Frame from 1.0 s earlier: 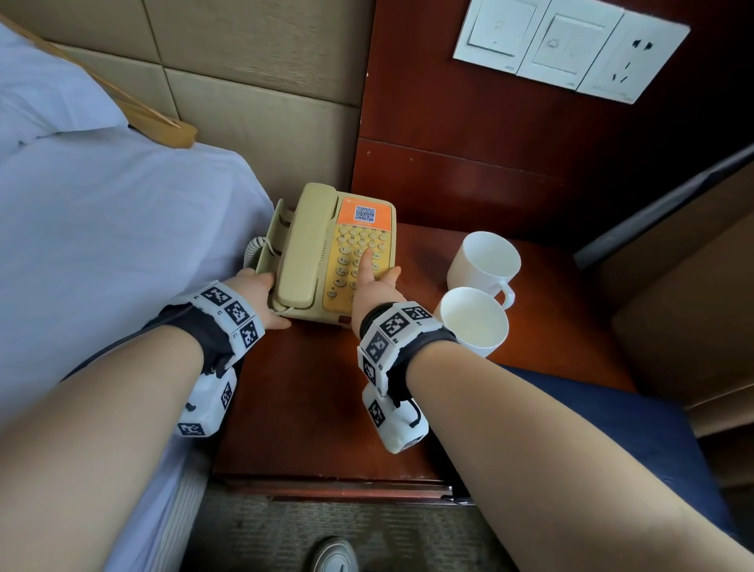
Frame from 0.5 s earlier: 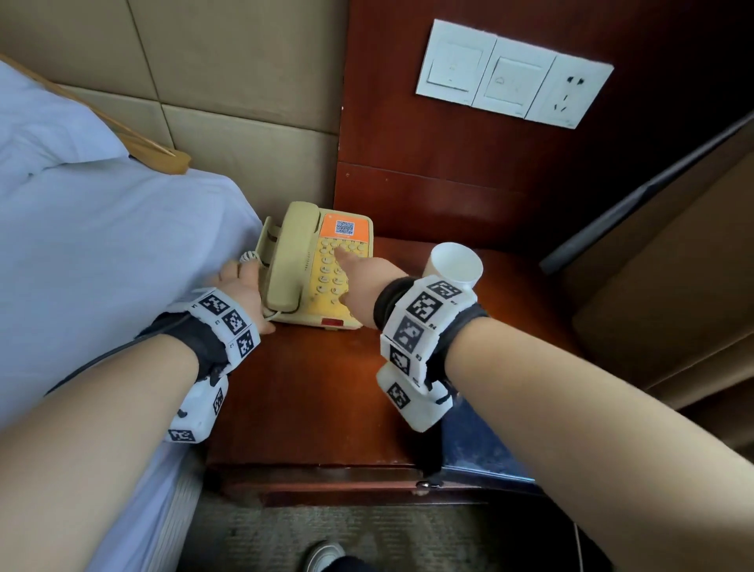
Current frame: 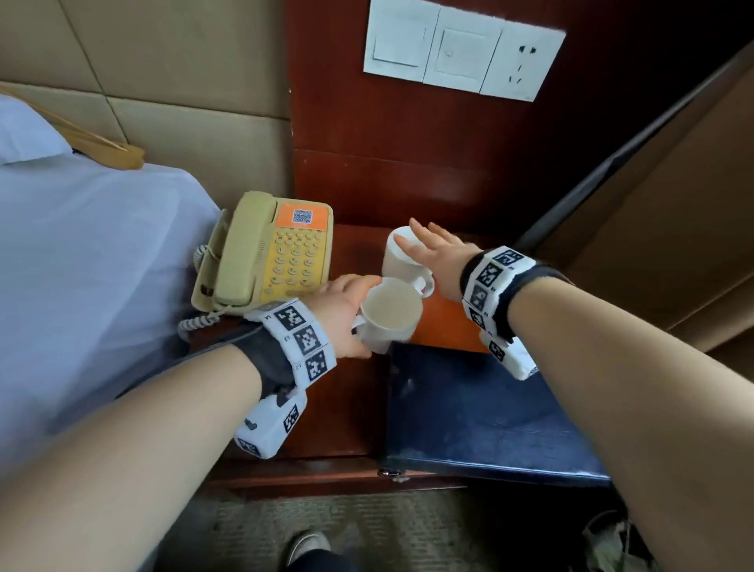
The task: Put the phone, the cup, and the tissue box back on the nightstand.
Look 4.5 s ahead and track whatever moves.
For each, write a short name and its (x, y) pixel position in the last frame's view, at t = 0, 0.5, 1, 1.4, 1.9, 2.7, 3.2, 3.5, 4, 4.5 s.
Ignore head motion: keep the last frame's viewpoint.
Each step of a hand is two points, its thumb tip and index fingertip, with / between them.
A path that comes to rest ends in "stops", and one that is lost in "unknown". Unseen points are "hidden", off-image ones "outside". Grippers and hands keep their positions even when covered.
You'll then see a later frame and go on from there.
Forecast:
white mug: (388, 314) (392, 314) (320, 347) (302, 343) (248, 340) (229, 339) (199, 332) stops
white mug: (408, 257) (407, 262) (393, 281) (396, 291) (341, 325) (288, 344) (282, 328) stops
dark blue tissue box: (483, 413) (483, 413) (483, 413) (483, 413) (483, 413) (483, 413) (483, 413) (478, 405) (524, 321) (494, 395)
left hand: (373, 351)/(380, 275) (395, 347)/(402, 269) (306, 378)/(342, 299) (289, 378)/(306, 294) (270, 363)/(238, 297) (235, 355)/(231, 287) (390, 374)/(383, 311) (427, 381)/(392, 325) (471, 290)/(421, 247) (443, 451)/(398, 366)
right hand: (453, 285)/(396, 235) (410, 286)/(389, 235) (394, 280)/(411, 251) (410, 276)/(399, 260) (333, 294)/(329, 288) (285, 368)/(268, 299) (517, 361)/(519, 317) (558, 400)/(582, 352) (622, 310)/(621, 314) (579, 408)/(597, 384)

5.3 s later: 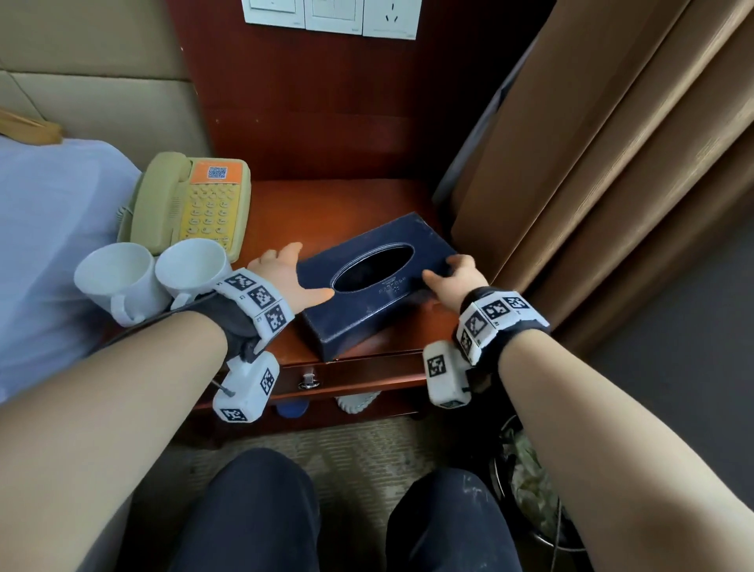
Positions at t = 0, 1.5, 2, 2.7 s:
dark blue tissue box: (372, 281) (364, 261) (355, 216) (350, 187)
left hand: (331, 293)/(295, 245) (310, 286)/(300, 248) (301, 236)/(294, 212) (308, 201)/(294, 178)
right hand: (423, 268)/(451, 256) (419, 296)/(446, 250) (406, 242)/(428, 204) (405, 195)/(421, 176)

